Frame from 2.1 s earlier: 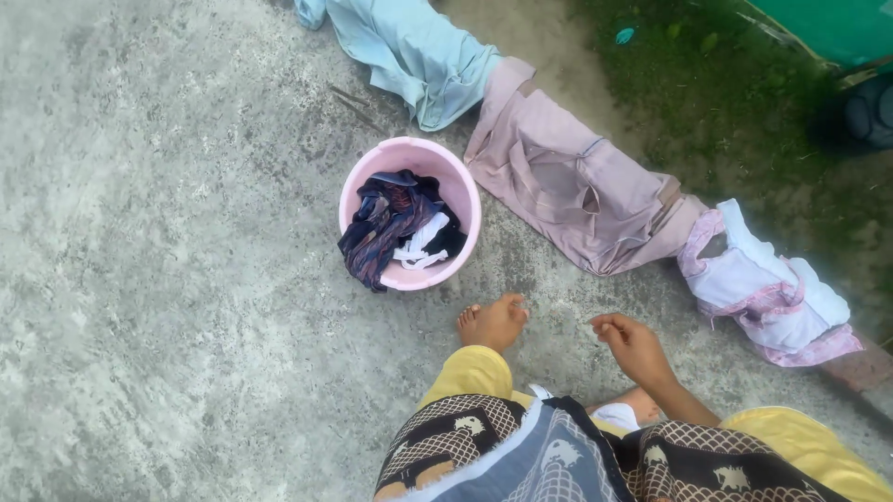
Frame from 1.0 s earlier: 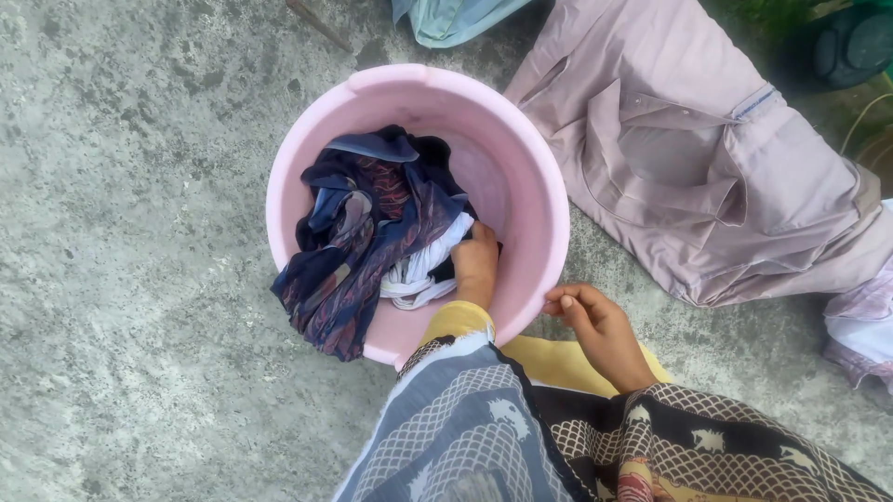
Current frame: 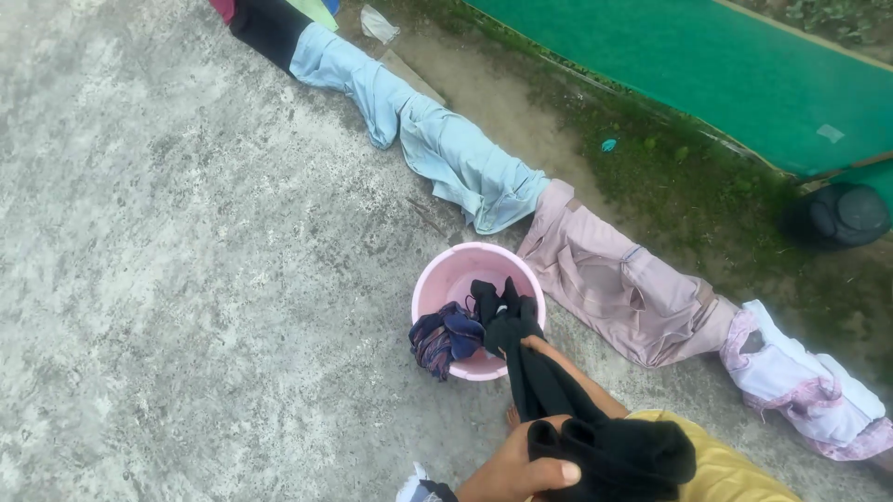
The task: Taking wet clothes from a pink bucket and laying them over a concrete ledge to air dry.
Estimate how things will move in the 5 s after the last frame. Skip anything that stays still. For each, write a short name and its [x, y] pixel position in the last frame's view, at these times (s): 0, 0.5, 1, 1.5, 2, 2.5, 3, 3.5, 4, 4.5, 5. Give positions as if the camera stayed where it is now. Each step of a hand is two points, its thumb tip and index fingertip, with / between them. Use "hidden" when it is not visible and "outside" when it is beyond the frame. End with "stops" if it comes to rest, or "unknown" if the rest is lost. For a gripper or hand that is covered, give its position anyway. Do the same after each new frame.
black drawstring shorts: [586, 418] [538, 374] [648, 342] [676, 441] outside outside outside outside outside outside outside
left hand: [563, 469]/[585, 454] [432, 284]/[502, 280] [608, 458]/[617, 392] [582, 453]/[560, 299] outside/[813, 482] outside outside outside outside outside outside
right hand: [541, 381]/[526, 344] [549, 395]/[522, 363] [794, 331]/[682, 301] [772, 399]/[771, 362] outside outside outside outside unknown

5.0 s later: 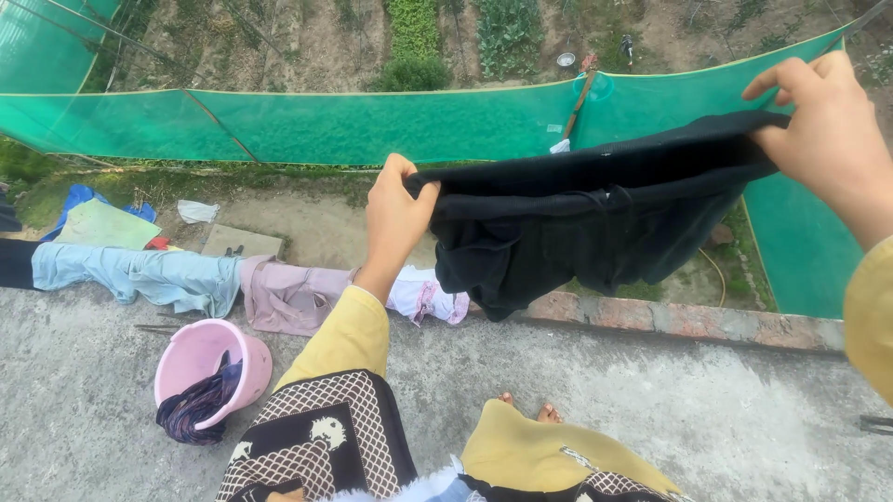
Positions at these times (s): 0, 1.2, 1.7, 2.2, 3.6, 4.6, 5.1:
black drawstring shorts: [586, 209] [568, 119] [559, 259] [551, 322] [541, 320] stops
small white undershirt: hidden hidden hidden hidden hidden [252, 385] [272, 391]
blue and purple patterned scarf: [198, 404] [198, 404] [198, 404] [198, 404] [198, 404] [198, 404] [172, 405]
left hand: [434, 181]/[411, 182] [437, 57]/[446, 37] [464, 263]/[474, 251] [471, 337]/[477, 328] [429, 384]/[423, 380] [238, 408]/[257, 405] [281, 441]/[284, 442]
right hand: [747, 131]/[759, 97] [728, 43]/[717, 30] [655, 278]/[638, 260] [638, 373]/[622, 356] [506, 369]/[501, 371] [365, 400]/[367, 403] [281, 384]/[285, 371]

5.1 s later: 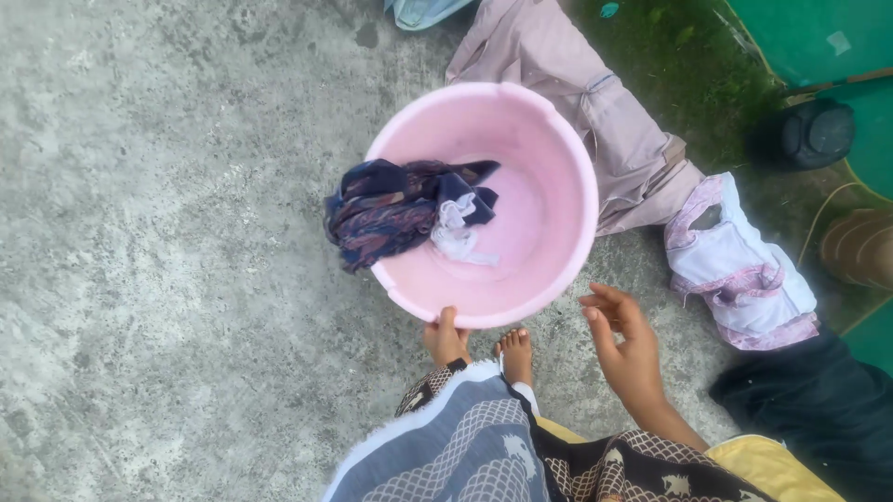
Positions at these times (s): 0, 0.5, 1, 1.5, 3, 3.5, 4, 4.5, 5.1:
small white undershirt: [458, 230] [682, 400] [734, 470] [737, 480] outside outside outside outside outside
blue and purple patterned scarf: [395, 209] [776, 435] [746, 452] [679, 381] outside stops
left hand: [452, 309]/[441, 302] [613, 500]/[606, 477] [616, 500]/[604, 484] [584, 439]/[577, 429] outside outside outside outside outside
right hand: [591, 312]/[594, 287] [662, 418]/[691, 387] outside/[746, 488] outside outside outside outside outside outside

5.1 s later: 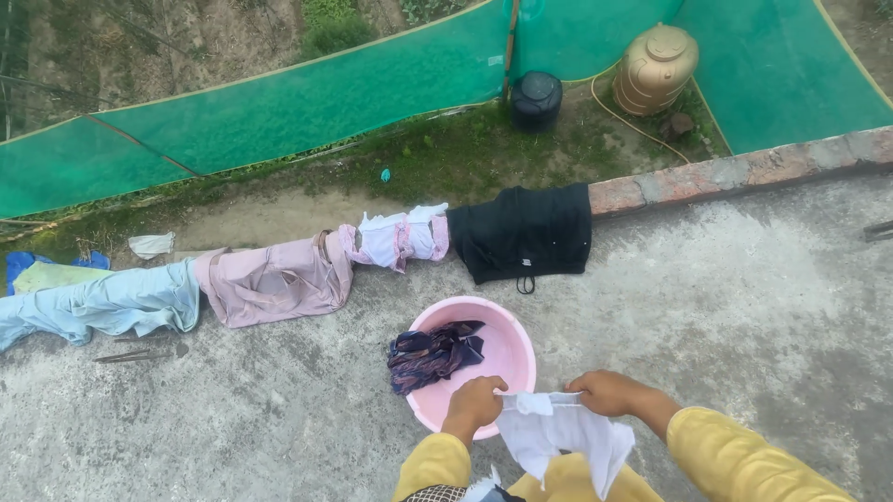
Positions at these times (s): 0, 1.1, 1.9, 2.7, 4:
small white undershirt: [558, 430] [626, 330] [598, 145] [580, 180] [580, 180]
blue and purple patterned scarf: [433, 356] [433, 356] [433, 356] [433, 356] [386, 275]
left hand: [496, 400]/[504, 387] [562, 326]/[562, 320] [567, 187]/[565, 179] [473, 312]/[476, 316] [384, 290]/[377, 275]
right hand: [586, 395]/[568, 396] [649, 325]/[642, 325] [628, 192]/[625, 184] [584, 304]/[579, 302] [459, 314]/[437, 271]

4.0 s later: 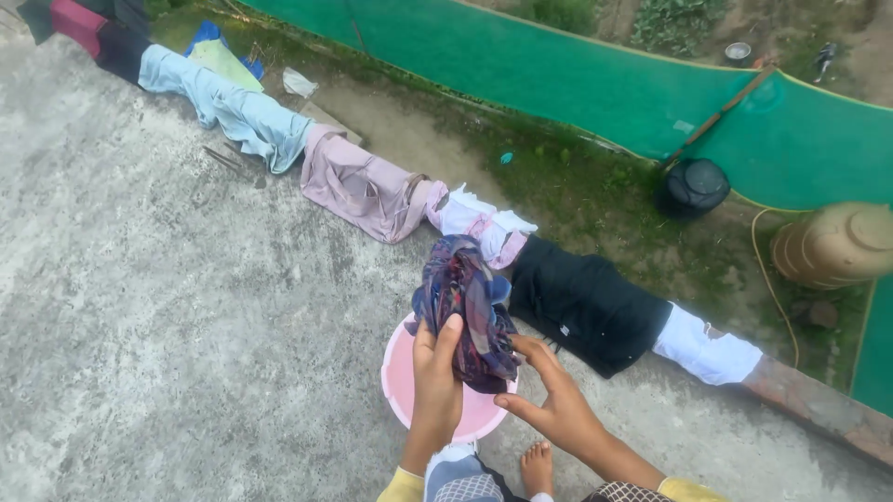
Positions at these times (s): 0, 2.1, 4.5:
blue and purple patterned scarf: [463, 310] outside outside
left hand: [450, 320]/[454, 299] [774, 87]/[757, 89] [786, 120]/[824, 178]

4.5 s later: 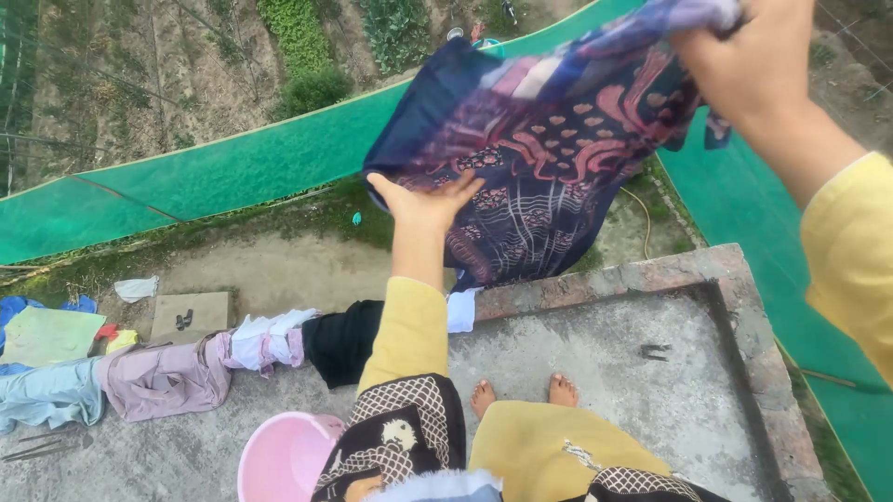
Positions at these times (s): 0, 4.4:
blue and purple patterned scarf: [537, 153] [576, 311]
left hand: [368, 174]/[433, 175] [443, 385]/[434, 391]
right hand: [684, 23]/[698, 33] [857, 365]/[843, 356]

